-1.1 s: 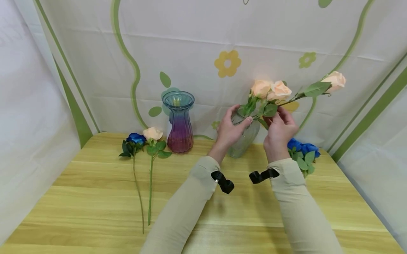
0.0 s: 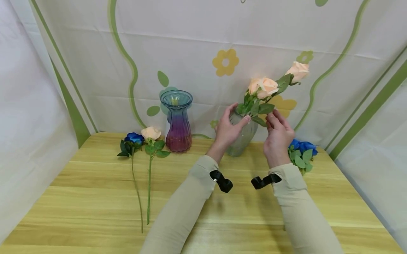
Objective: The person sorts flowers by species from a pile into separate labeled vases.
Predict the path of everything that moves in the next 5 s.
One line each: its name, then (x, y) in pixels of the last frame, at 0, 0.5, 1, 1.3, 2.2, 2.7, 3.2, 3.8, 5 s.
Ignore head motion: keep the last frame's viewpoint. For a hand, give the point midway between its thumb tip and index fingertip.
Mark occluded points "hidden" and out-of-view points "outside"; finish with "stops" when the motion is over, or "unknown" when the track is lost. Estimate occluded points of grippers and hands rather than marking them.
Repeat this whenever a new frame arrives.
peach rose: (150, 165) (150, 165) (150, 165) (150, 165) (150, 165) (150, 165) (150, 166) (149, 166) (147, 145)
left hand: (244, 108) (244, 108) (243, 109) (243, 109) (231, 113) (191, 126) (158, 145) (151, 162) (151, 147)
right hand: (273, 109) (269, 100) (266, 110) (269, 121) (257, 134) stops

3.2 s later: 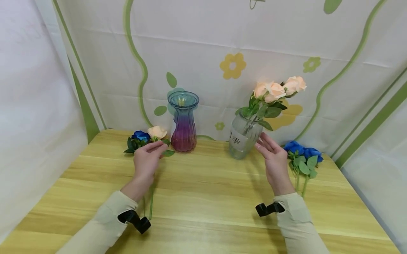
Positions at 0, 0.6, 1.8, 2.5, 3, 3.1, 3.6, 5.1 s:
peach rose: (155, 164) (155, 164) (153, 143) (149, 121) (155, 113) (155, 110) (172, 103) hidden
left hand: (163, 143) (156, 160) (157, 145) (155, 124) (167, 115) (170, 114) (189, 104) unknown

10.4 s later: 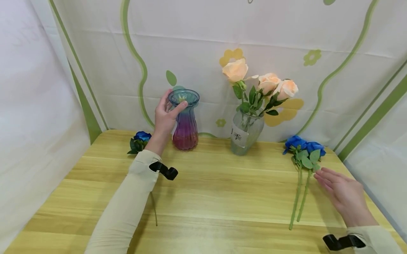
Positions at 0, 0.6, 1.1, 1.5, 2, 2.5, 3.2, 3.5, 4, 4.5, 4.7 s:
blue rose: (309, 175) (309, 175) (308, 175) (306, 175) (308, 175) (322, 153) (330, 141) (328, 135) (311, 128) (296, 121) hidden
right hand: (322, 171) (311, 179) (306, 179) (309, 180) (312, 177) (319, 156) (317, 138) (311, 131) (291, 122) (276, 113) unknown

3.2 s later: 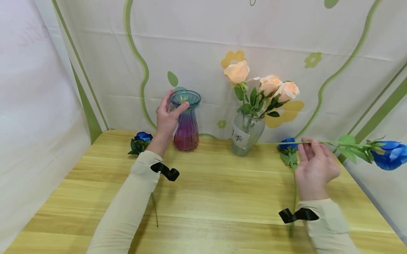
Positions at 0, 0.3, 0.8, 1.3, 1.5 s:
blue rose: (331, 143) (329, 137) (312, 130) (298, 123) hidden
right hand: (317, 140) (312, 133) (292, 123) (277, 115) unknown

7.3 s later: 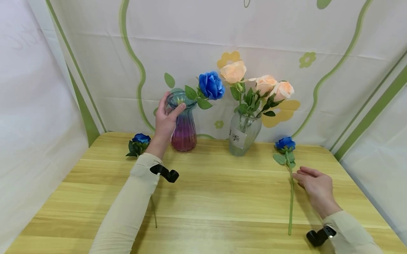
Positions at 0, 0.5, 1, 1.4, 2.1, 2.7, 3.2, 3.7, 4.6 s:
blue rose: (291, 176) (292, 177) (291, 178) (286, 176) (282, 168) (282, 150) (281, 138) (285, 122) hidden
right hand: (298, 172) (296, 174) (293, 175) (285, 170) (287, 155) (292, 143) (291, 131) (282, 120) unknown

